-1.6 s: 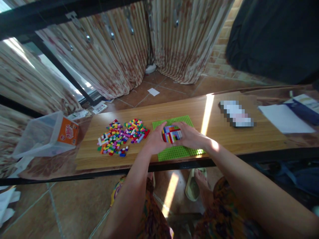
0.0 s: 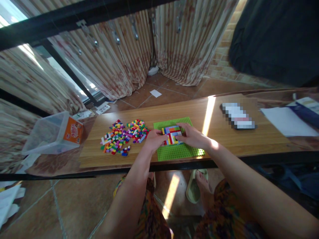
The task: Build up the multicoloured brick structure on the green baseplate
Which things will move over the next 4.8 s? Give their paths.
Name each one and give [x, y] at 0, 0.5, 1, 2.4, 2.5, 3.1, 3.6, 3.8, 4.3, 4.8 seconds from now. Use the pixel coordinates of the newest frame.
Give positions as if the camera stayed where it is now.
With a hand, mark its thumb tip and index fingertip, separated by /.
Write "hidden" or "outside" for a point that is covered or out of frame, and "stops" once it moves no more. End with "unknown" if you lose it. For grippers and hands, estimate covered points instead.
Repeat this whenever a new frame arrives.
green baseplate with multicoloured brick structure: [175, 139] [175, 139] [175, 139] [175, 138] [175, 138] [178, 112] [180, 119] [179, 121] [176, 125] [176, 125]
left hand: [171, 139]/[167, 135] [170, 138]/[167, 136] [168, 135]/[163, 127] [166, 134]/[168, 136] [168, 134]/[169, 136] [167, 128]/[164, 117] [171, 131]/[168, 126] [169, 132]/[167, 129] [165, 143]/[163, 138] [155, 130]/[151, 125]
right hand: [176, 137]/[175, 125] [176, 137]/[175, 125] [176, 133]/[176, 124] [179, 131]/[179, 133] [179, 132]/[179, 134] [184, 127]/[184, 115] [184, 127]/[185, 122] [181, 129]/[181, 128] [174, 147]/[174, 150] [193, 122]/[197, 117]

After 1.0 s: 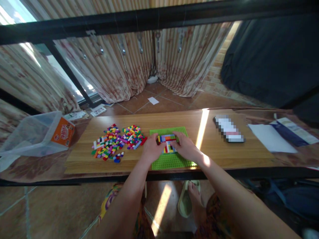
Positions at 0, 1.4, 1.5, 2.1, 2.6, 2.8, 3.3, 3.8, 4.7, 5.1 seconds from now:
green baseplate with multicoloured brick structure: [169, 147] [170, 147] [171, 147] [175, 122] [177, 128] [176, 130] [172, 134] [172, 134] [173, 134] [173, 129]
left hand: [164, 143]/[159, 135] [162, 142]/[163, 144] [163, 142]/[165, 144] [164, 136]/[161, 126] [167, 140]/[164, 135] [166, 141]/[164, 137] [160, 151]/[158, 146] [152, 137]/[147, 132] [159, 134]/[156, 133] [158, 134]/[155, 131]
right hand: [172, 142]/[172, 133] [174, 140]/[174, 142] [174, 141]/[174, 143] [180, 137]/[181, 125] [180, 137]/[181, 132] [177, 139]/[177, 137] [169, 156]/[169, 159] [188, 132]/[193, 127] [183, 134]/[184, 131] [185, 133]/[184, 129]

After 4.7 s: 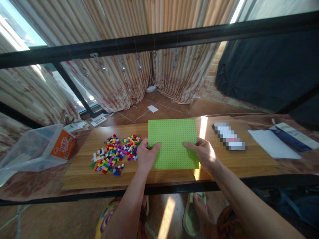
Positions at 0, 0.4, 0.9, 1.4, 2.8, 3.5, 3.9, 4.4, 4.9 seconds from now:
green baseplate with multicoloured brick structure: [173, 143] [173, 139] [172, 151] [171, 154] [169, 156] stops
left hand: [160, 144]/[156, 143] [158, 144]/[155, 142] [152, 157]/[158, 151] [149, 165]/[161, 162] [122, 150]/[124, 148] [100, 160]/[101, 157] [104, 156]/[106, 153] [113, 153]/[116, 150] [117, 145]/[117, 140]
right hand: [183, 143]/[184, 140] [186, 143]/[185, 138] [191, 152]/[182, 148] [196, 156]/[184, 151] [167, 159]/[164, 146] stops

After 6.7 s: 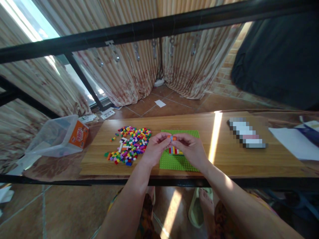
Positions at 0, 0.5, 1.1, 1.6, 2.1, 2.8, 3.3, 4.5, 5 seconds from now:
small light blue brick: [171, 139] [168, 138] [146, 134] [147, 135] [148, 135] [156, 134] hidden hidden hidden
small orange brick: [175, 139] [174, 138] hidden hidden hidden hidden hidden hidden [159, 134]
left hand: [173, 139]/[172, 137] [168, 138]/[168, 136] [145, 133]/[144, 134] [149, 133]/[147, 134] [150, 134]/[148, 134] [157, 136]/[156, 134] [160, 138]/[159, 137] [163, 138]/[164, 136] [171, 148]/[170, 142]
right hand: [172, 143]/[172, 138] [172, 140]/[171, 138] [155, 145]/[153, 146] [155, 146]/[153, 145] [152, 144]/[152, 144] [157, 135]/[156, 133] [157, 137]/[156, 136] [163, 139]/[161, 137] [186, 141]/[185, 141]

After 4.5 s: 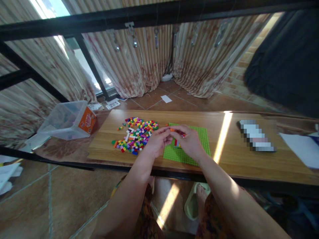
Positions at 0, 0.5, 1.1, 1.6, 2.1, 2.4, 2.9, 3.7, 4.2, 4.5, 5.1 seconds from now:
long red brick: hidden hidden hidden hidden hidden hidden hidden [162, 136] [162, 132] [179, 133] [190, 136]
left hand: [172, 131]/[173, 129] [178, 142]/[177, 136] [184, 144]/[182, 139] [184, 144]/[183, 139] [185, 144]/[183, 140] [184, 144]/[183, 140] [165, 136]/[168, 132] [160, 140]/[160, 136] [159, 135]/[160, 135] [173, 134]/[176, 135] [186, 135]/[187, 138]
right hand: [172, 132]/[169, 129] [194, 136]/[192, 136] [191, 138]/[188, 139] [190, 137]/[188, 139] [190, 138]/[188, 140] [190, 138]/[188, 140] [204, 134]/[202, 131] [189, 151]/[186, 135] [189, 146]/[188, 132] [194, 136]/[189, 131] [195, 135]/[191, 137]

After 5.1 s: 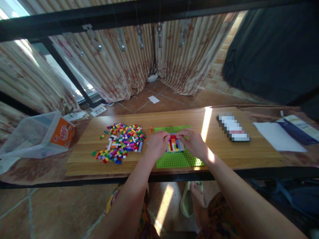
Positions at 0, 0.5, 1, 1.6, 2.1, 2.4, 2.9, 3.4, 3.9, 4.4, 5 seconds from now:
long light blue brick: [141, 147] [141, 147] [141, 147] [141, 147] [141, 147] [144, 145] [151, 140] [173, 147] [173, 144] stops
left hand: [168, 136]/[171, 139] [168, 137]/[170, 139] [167, 138]/[169, 140] [136, 133]/[140, 132] [138, 151]/[138, 148] [143, 150]/[141, 150] [148, 143]/[148, 145] [169, 146]/[171, 150] [169, 145]/[170, 146] stops
right hand: [177, 135]/[174, 137] [177, 136]/[174, 138] [176, 136]/[175, 137] [187, 130]/[183, 131] [181, 133]/[179, 135] [180, 134]/[178, 136] [177, 136]/[175, 135] [176, 146]/[172, 146] [177, 143]/[175, 143] stops

